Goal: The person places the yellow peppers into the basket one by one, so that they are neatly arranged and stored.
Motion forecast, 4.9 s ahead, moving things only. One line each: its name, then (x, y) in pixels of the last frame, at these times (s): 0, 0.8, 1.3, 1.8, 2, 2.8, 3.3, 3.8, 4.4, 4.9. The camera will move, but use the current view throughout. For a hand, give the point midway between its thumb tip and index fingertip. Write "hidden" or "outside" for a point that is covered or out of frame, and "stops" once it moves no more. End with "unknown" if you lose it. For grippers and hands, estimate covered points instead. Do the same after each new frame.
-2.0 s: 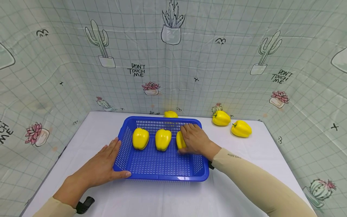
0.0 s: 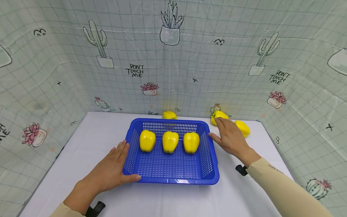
yellow bell pepper: (242, 128) (238, 129) (236, 129) (238, 134) (237, 136) (237, 137) (237, 136) (236, 134) (232, 133) (227, 130)
right hand: (213, 127) (238, 128) (237, 128) (237, 135) (237, 138) (238, 136) (237, 137) (237, 134) (233, 133) (228, 131)

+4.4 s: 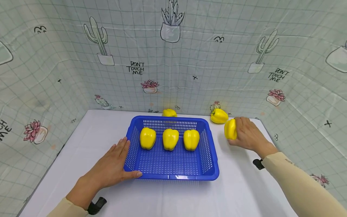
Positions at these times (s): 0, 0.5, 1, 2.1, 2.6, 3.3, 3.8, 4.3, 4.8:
yellow bell pepper: (232, 130) (227, 127) (216, 124) (154, 147) (148, 155) (145, 158) stops
right hand: (232, 130) (228, 128) (217, 125) (157, 148) (150, 155) (146, 159) stops

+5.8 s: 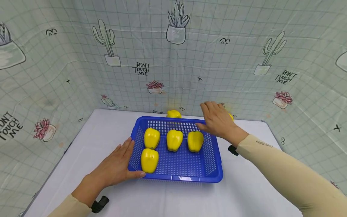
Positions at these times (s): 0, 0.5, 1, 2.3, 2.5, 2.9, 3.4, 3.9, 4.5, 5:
yellow bell pepper: (230, 118) (230, 118) (221, 115) (226, 125) (228, 129) (228, 135) (228, 134) (227, 134) stops
right hand: (200, 116) (221, 113) (223, 117) (227, 127) (230, 132) (230, 140) (228, 136) (228, 136) (227, 135) (228, 132)

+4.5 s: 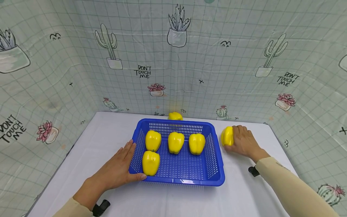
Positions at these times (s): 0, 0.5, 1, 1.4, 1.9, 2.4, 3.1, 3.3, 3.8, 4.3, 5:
yellow bell pepper: (228, 136) (228, 134) (228, 131) (225, 133) (222, 130) (214, 132) (206, 133) (201, 135) (188, 141) (179, 149) (174, 159)
right hand: (229, 137) (230, 134) (229, 132) (227, 134) (223, 131) (215, 132) (206, 134) (201, 136) (189, 142) (179, 149) (175, 161)

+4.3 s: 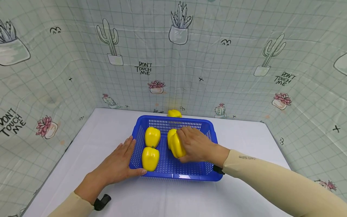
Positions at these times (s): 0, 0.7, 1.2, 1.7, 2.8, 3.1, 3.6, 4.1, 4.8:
yellow bell pepper: (178, 145) (173, 156) (172, 159) (173, 161) stops
right hand: (179, 146) (174, 157) (172, 159) (172, 158) (206, 154) (210, 158) (209, 158) (209, 158) (209, 149)

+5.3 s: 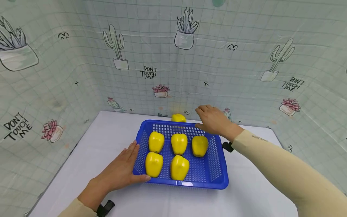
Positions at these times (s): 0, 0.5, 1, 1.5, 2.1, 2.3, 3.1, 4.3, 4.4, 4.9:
yellow bell pepper: (178, 118) (178, 118) (177, 119) (181, 119) (191, 119) (190, 117) (209, 111) (240, 148) stops
right hand: (196, 119) (180, 114) (177, 119) (182, 119) (193, 119) (192, 118) (211, 112) (239, 139) (241, 138) (243, 143)

